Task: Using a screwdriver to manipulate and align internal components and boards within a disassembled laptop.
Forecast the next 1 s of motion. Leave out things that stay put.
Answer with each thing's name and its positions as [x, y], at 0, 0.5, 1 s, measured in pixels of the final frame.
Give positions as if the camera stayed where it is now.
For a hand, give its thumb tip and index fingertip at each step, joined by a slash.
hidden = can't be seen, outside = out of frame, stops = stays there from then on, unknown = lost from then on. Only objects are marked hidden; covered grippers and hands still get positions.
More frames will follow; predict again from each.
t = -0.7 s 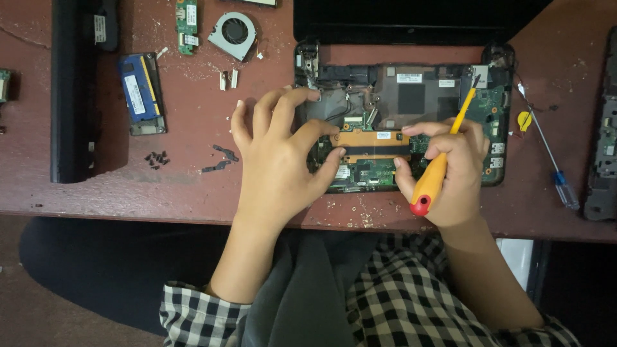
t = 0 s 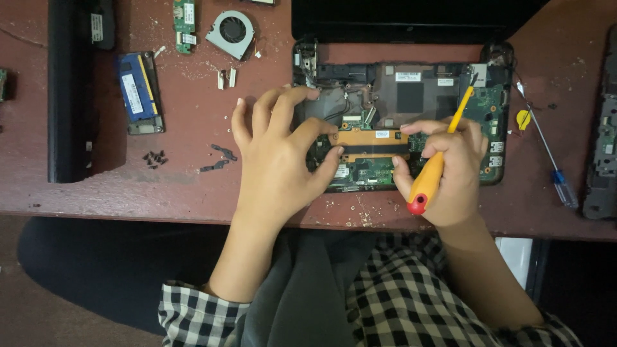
yellow screwdriver with red cap: [435, 165] [453, 171] [452, 169]
left hand: [336, 146]/[327, 136] [363, 153]/[350, 130] [366, 150]/[349, 126]
right hand: [400, 158]/[427, 154] [404, 166]/[442, 162] [407, 161]/[437, 167]

